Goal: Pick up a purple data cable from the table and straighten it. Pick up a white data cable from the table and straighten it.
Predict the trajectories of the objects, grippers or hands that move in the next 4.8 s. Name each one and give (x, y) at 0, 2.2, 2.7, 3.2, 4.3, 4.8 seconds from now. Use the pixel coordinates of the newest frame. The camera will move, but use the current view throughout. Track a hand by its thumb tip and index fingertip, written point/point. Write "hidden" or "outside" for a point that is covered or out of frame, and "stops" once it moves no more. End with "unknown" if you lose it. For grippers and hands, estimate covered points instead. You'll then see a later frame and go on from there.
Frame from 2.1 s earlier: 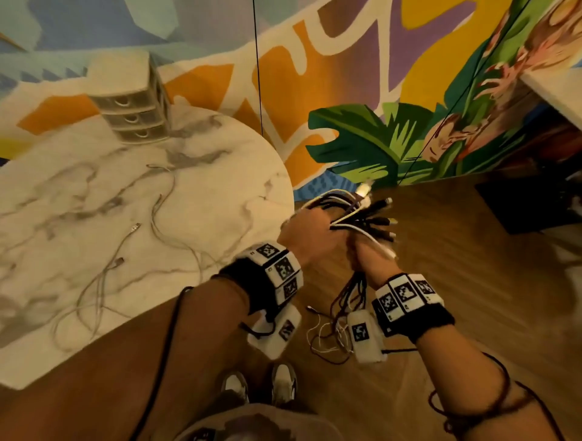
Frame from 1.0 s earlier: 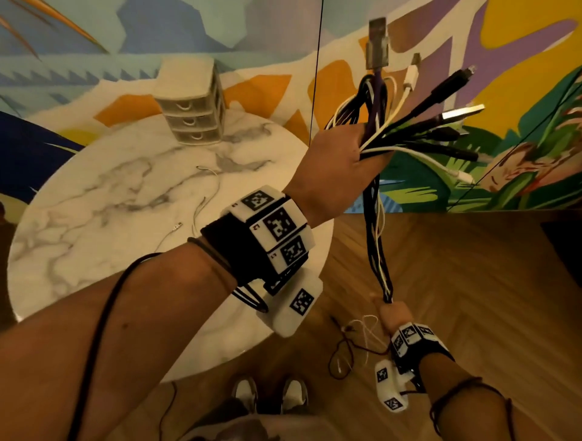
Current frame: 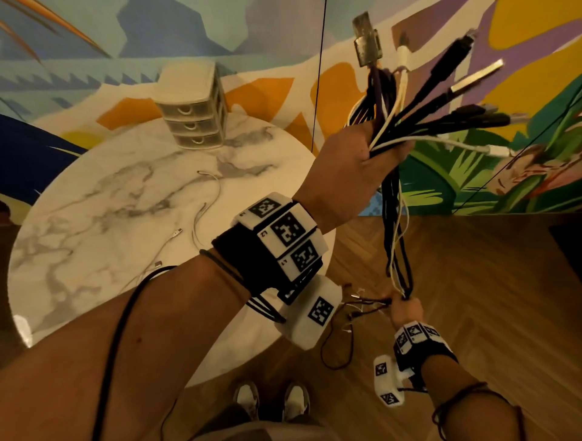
bundle of black, white and purple cables: (389, 164) (306, 305) (298, 321) (299, 264) (287, 274) (232, 227)
white data cable: (166, 243) (166, 243) (166, 243) (166, 243) (189, 304) (215, 216)
left hand: (403, 136)/(407, 143) (354, 220)/(337, 228) (333, 240)/(322, 242) (234, 223)/(233, 221) (128, 249)/(120, 254) (198, 218)/(194, 217)

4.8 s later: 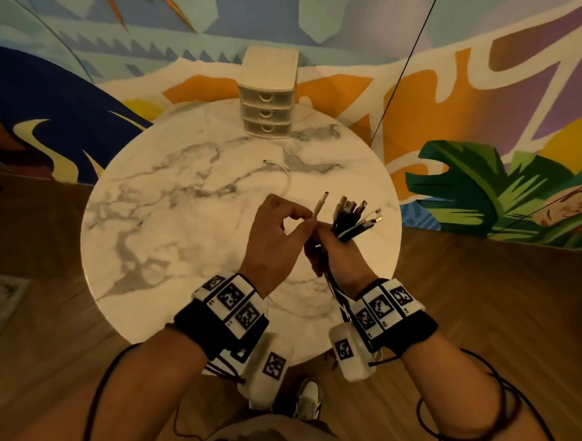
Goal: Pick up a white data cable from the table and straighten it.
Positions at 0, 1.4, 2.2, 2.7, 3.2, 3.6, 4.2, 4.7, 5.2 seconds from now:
bundle of black, white and purple cables: (341, 232) (410, 217) (369, 221) (391, 222) (425, 219) (443, 219) (526, 256) outside outside
white data cable: (314, 216) (276, 237) (291, 246) (304, 244) (307, 224) (318, 217) (411, 311) (466, 287) hidden
white data cable: (194, 294) (194, 294) (303, 297) (293, 281) stops
left hand: (313, 218)/(316, 219) (229, 228)/(222, 238) (297, 357)/(307, 337) (281, 257)/(282, 228) (210, 192)/(213, 186) (196, 187)/(195, 198) (355, 391)/(343, 380) (424, 320)/(409, 331) outside
right hand: (313, 222)/(299, 246) (381, 191)/(388, 233) (346, 202)/(321, 220) (365, 202)/(345, 226) (410, 195)/(384, 217) (434, 192)/(401, 210) (498, 231)/(468, 255) outside/(546, 295) outside/(535, 256)

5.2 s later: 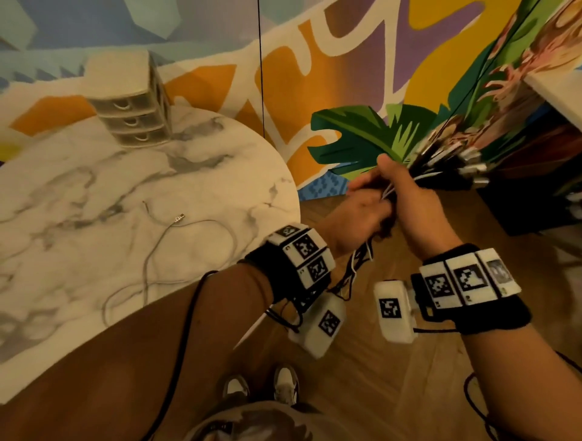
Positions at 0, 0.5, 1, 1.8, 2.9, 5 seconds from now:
bundle of black, white and purple cables: (405, 182) (316, 170) (333, 209) (326, 159) (333, 167) (293, 283)
left hand: (401, 208)/(401, 219) (330, 158)/(313, 179) (331, 205)/(318, 216) (341, 140)/(329, 158) (343, 151)/(331, 168) (344, 200)/(326, 201)
right hand: (381, 153)/(353, 184) (321, 255)/(334, 261) (349, 230)/(343, 238) (338, 272)/(347, 283) (345, 299)/(353, 273) unknown

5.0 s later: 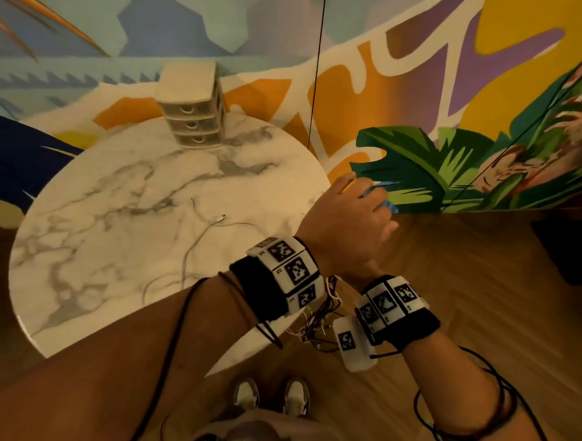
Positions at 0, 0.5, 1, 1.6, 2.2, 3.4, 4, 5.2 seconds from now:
bundle of black, white and purple cables: (326, 300) (317, 295) (312, 296) (322, 254) (312, 262) (318, 260) (304, 244) (350, 231)
white data cable: (185, 268) (185, 268) (185, 268) (214, 279) (242, 275) (260, 329) (271, 306) (170, 286)
left hand: (390, 225)/(370, 223) (354, 224)/(357, 210) (342, 233)/(344, 210) (218, 302)/(218, 294) (217, 284)/(205, 281) (252, 245)/(245, 241) (282, 232)/(284, 233) (214, 323)/(219, 307)

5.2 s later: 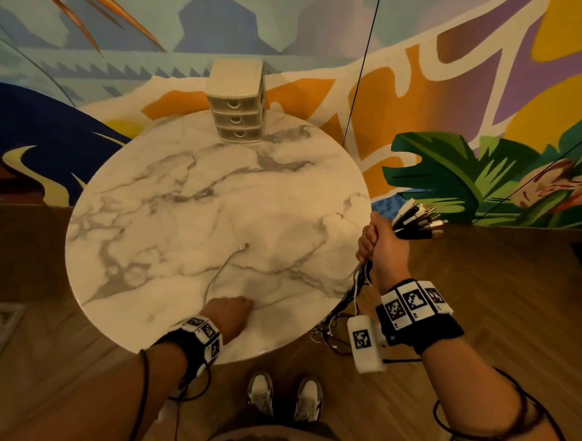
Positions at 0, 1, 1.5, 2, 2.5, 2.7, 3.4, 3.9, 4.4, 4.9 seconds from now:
bundle of black, white and purple cables: (398, 232) (428, 222) (440, 225) (482, 247) (498, 264) (487, 263) (513, 233) (451, 211) (409, 186) (420, 233)
white data cable: (223, 268) (303, 239) (285, 191) (343, 269) (376, 280) (428, 261) hidden hidden hidden hidden
left hand: (250, 310)/(254, 296) (256, 252)/(258, 258) (256, 239)/(256, 260) (358, 357)/(347, 374) (358, 330)/(347, 337) (421, 282)/(414, 259) (488, 273)/(494, 267) (463, 219)/(457, 237) (447, 173)/(413, 184) (430, 238)/(419, 248)
right hand: (371, 216)/(378, 240) (403, 201)/(395, 203) (421, 202)/(407, 209) (459, 225)/(433, 229) (476, 238)/(445, 246) (464, 238)/(436, 247) (492, 207)/(459, 229) (384, 275)/(402, 287) (395, 279)/(401, 292) (412, 236)/(417, 253)

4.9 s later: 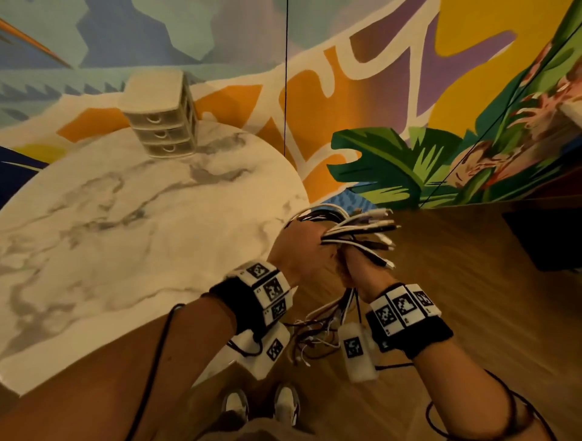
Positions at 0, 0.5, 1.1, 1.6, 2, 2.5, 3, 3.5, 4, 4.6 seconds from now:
bundle of black, white and purple cables: (338, 232) (338, 226) (312, 168) (277, 128) (282, 133) (309, 137) (331, 203) (322, 207) (277, 219) (222, 229)
left hand: (341, 238)/(337, 247) (351, 233)/(331, 245) (325, 154)/(306, 172) (283, 105)/(274, 123) (288, 102)/(278, 123) (316, 113)/(312, 119) (343, 191)/(334, 204) (309, 196)/(294, 216) (289, 190)/(275, 214) (245, 193)/(233, 200)
right hand: (336, 235)/(339, 252) (324, 247)/(317, 248) (338, 303)/(347, 311) (335, 295)/(345, 305) (348, 291)/(358, 300) (389, 280)/(397, 285) (369, 271)/(363, 259) (337, 237)/(339, 251) (269, 272)/(273, 239) (251, 189)/(235, 188)

